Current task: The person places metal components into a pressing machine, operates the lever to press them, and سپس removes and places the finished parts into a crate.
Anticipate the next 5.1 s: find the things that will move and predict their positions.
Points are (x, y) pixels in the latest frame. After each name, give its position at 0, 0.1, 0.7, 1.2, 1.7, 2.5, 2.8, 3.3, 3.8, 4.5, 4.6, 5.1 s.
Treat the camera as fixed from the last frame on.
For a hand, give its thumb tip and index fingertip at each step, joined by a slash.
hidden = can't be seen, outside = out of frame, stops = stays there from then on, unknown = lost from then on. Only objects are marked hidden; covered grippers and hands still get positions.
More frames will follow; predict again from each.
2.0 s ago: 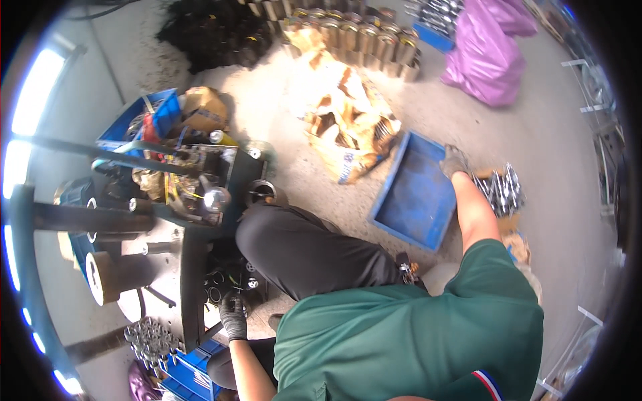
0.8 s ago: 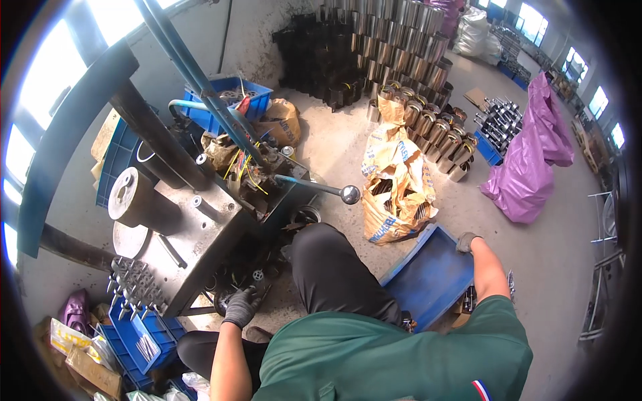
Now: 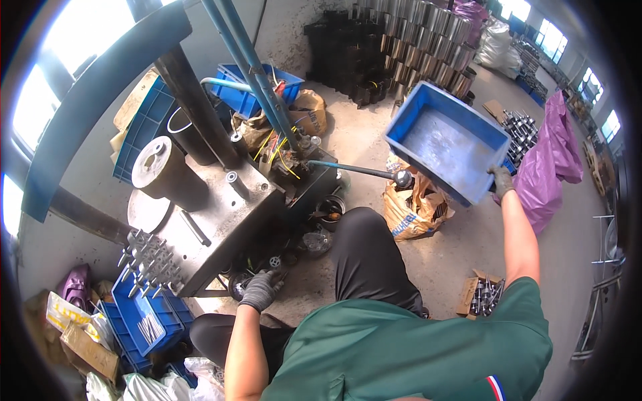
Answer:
empty blue plastic crate: (447, 142) (414, 135) (370, 119) (368, 129) (355, 96) (327, 90) stops
blue lever with ball knob: (359, 169) (359, 169) (359, 169) (359, 169) (359, 169) (359, 169) (359, 169) (359, 169) (359, 169) (359, 169) (359, 169) (328, 169)
metal shaft with rotor: hidden hidden hidden hidden hidden (158, 294) (158, 290) (159, 272) (149, 277) (174, 237) (148, 218) (130, 135)
small metal bearing: hidden hidden hidden hidden hidden (227, 179) (227, 179) (229, 177) (159, 146) (144, 153) (144, 153) hidden
left hand: (282, 284)/(277, 272) (273, 289)/(267, 278) (273, 292)/(268, 282) (273, 299)/(265, 292) (273, 296)/(267, 289) (219, 264)/(214, 257) (136, 280)/(145, 285) (165, 262)/(158, 261) (146, 279)/(144, 272) (184, 244)/(176, 224) (165, 219)/(148, 203) (146, 136)/(132, 125)
right hand: (489, 167)/(491, 164) (451, 148)/(451, 150) (367, 122)/(383, 118) (368, 153)/(382, 149) (367, 130)/(377, 120) (354, 182)/(348, 176) (285, 222)/(274, 214) (233, 183)/(231, 176) (164, 149)/(164, 140) (244, 227)/(232, 213) (301, 228)/(283, 210) (362, 203)/(350, 172)

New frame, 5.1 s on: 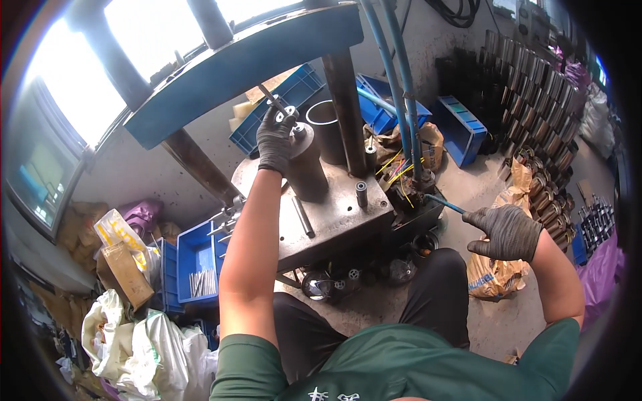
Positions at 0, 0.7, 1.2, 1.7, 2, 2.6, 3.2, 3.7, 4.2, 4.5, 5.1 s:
blue lever with ball knob: (456, 209) (459, 222) (458, 225) (462, 224) (458, 214) (464, 188) (458, 220) (460, 221) (464, 187) (452, 163) hidden
metal shaft with rotor: (281, 109) (288, 107) (290, 107) (294, 107) (289, 109) (290, 108) (288, 108) (290, 110) (288, 109) (290, 108) (323, 177)
left hand: (296, 115)/(283, 101) (302, 117)/(288, 99) (304, 115)/(301, 104) (310, 119)/(312, 109) (303, 118)/(293, 102) (301, 114)/(289, 97) (299, 115)/(289, 99) (302, 118)/(291, 102) (301, 117)/(298, 110) (302, 117)/(296, 107) (337, 182)/(338, 168)
right hand: (475, 249)/(473, 217) (477, 280)/(475, 259) (476, 284)/(475, 264) (481, 282)/(478, 264) (484, 240)/(483, 217) (482, 158)/(480, 138) (482, 268)/(479, 256) (483, 271)/(478, 261) (478, 152)/(478, 135) (441, 101)/(445, 79) (470, 183)/(476, 157)

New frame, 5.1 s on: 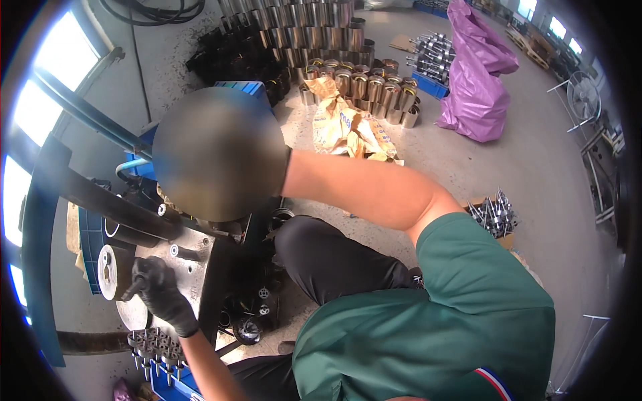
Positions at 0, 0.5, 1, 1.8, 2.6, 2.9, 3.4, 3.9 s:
metal shaft with rotor: (138, 284) (339, 210) (495, 197) hidden hidden hidden hidden hidden
metal shaft with rotor: hidden hidden hidden hidden (183, 359) (182, 360) (185, 338) (195, 326)
small metal bearing: (175, 250) (175, 250) (175, 250) (175, 250) (177, 248) (180, 244) (127, 243) (107, 250)
left hand: (150, 276)/(143, 263) (313, 245)/(298, 216) (215, 304)/(203, 292) (184, 357)/(186, 355) (171, 350)/(179, 359) (168, 351)/(176, 358) (185, 333)/(177, 334) (199, 317)/(197, 315)
right hand: (198, 195)/(178, 172) (324, 208)/(312, 202) (496, 195)/(499, 202) (388, 173)/(385, 169) (184, 247)/(174, 238) (187, 245)/(181, 237) (132, 243)/(129, 238) (113, 248)/(109, 240)

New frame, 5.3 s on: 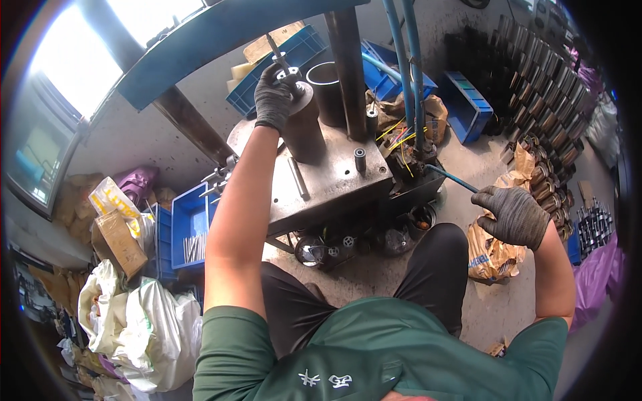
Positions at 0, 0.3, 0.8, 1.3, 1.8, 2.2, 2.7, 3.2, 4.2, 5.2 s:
blue lever with ball knob: (461, 182) (460, 188) (459, 201) (458, 194) (460, 197) (459, 197) (459, 198) (460, 176) (496, 161) (474, 192)
metal shaft with rotor: (285, 68) (289, 69) (286, 67) (287, 69) (287, 69) (287, 69) (287, 70) (285, 68) (310, 123) (504, 355)
left hand: (296, 76)/(285, 62) (297, 75)/(286, 60) (298, 77)/(288, 60) (295, 74)/(293, 63) (297, 77)/(287, 60) (296, 74)/(287, 61) (300, 75)/(294, 69) (300, 78)/(295, 72) (330, 137)/(332, 118) (395, 232)/(395, 211)
right hand: (484, 222)/(480, 200) (482, 235)/(479, 214) (476, 262)/(476, 244) (476, 253)/(475, 235) (478, 257)/(476, 241) (478, 256)/(476, 243) (480, 256)/(477, 241) (486, 188)/(487, 167) (504, 185)/(511, 160) (502, 352)/(508, 354)

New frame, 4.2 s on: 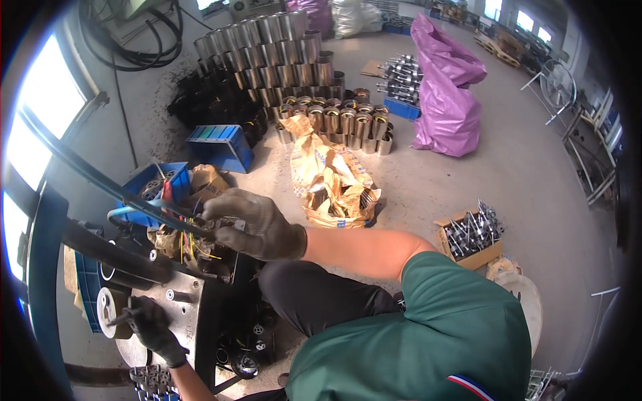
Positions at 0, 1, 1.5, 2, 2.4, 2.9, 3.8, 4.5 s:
blue lever with ball knob: (201, 226) (235, 242) stops
metal shaft with rotor: (128, 315) (456, 228) hidden hidden hidden hidden hidden hidden
metal shaft with rotor: hidden hidden hidden (155, 393) (152, 394) (173, 379) (176, 321) (174, 332)
small metal bearing: (171, 295) (171, 295) (171, 295) (171, 295) (171, 295) (175, 295) (105, 298) (99, 308)
left hand: (145, 310)/(134, 296) (239, 318)/(227, 303) (202, 351)/(193, 343) (160, 400)/(161, 398) (150, 397)/(144, 390) (164, 367)/(160, 362) (184, 325)/(175, 321) (185, 330)/(182, 324)
right hand: (219, 234)/(208, 209) (451, 230)/(457, 223) (415, 232)/(415, 226) (230, 303)/(212, 304) (180, 290)/(171, 282) (185, 291)/(177, 287) (109, 288)/(105, 280) (144, 303)/(135, 293)

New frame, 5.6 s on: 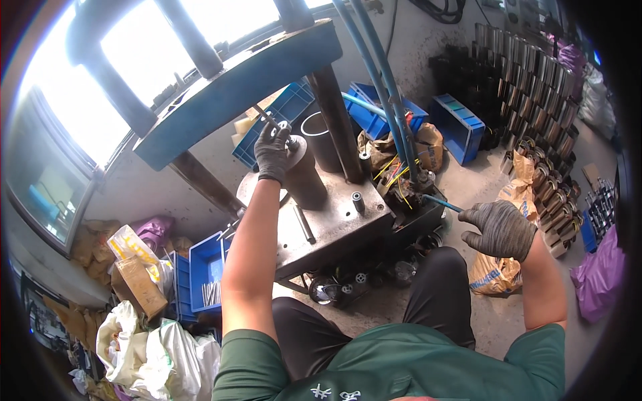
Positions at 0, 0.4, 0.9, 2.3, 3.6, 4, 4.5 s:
blue lever with ball knob: (451, 207) (449, 207) (454, 225) (454, 221) (452, 217) (439, 176) (443, 161)
left hand: (287, 127)/(280, 121) (292, 129)/(285, 120) (294, 129)/(285, 118) (293, 130)/(285, 118) (295, 130)/(293, 126) (296, 131)/(294, 128) (283, 135)/(277, 123)
right hand: (469, 238)/(467, 218) (471, 241)/(468, 221) (476, 278)/(475, 269) (477, 272)/(475, 261) (479, 256)/(474, 240) (446, 120)/(445, 103) (406, 109)/(419, 97)

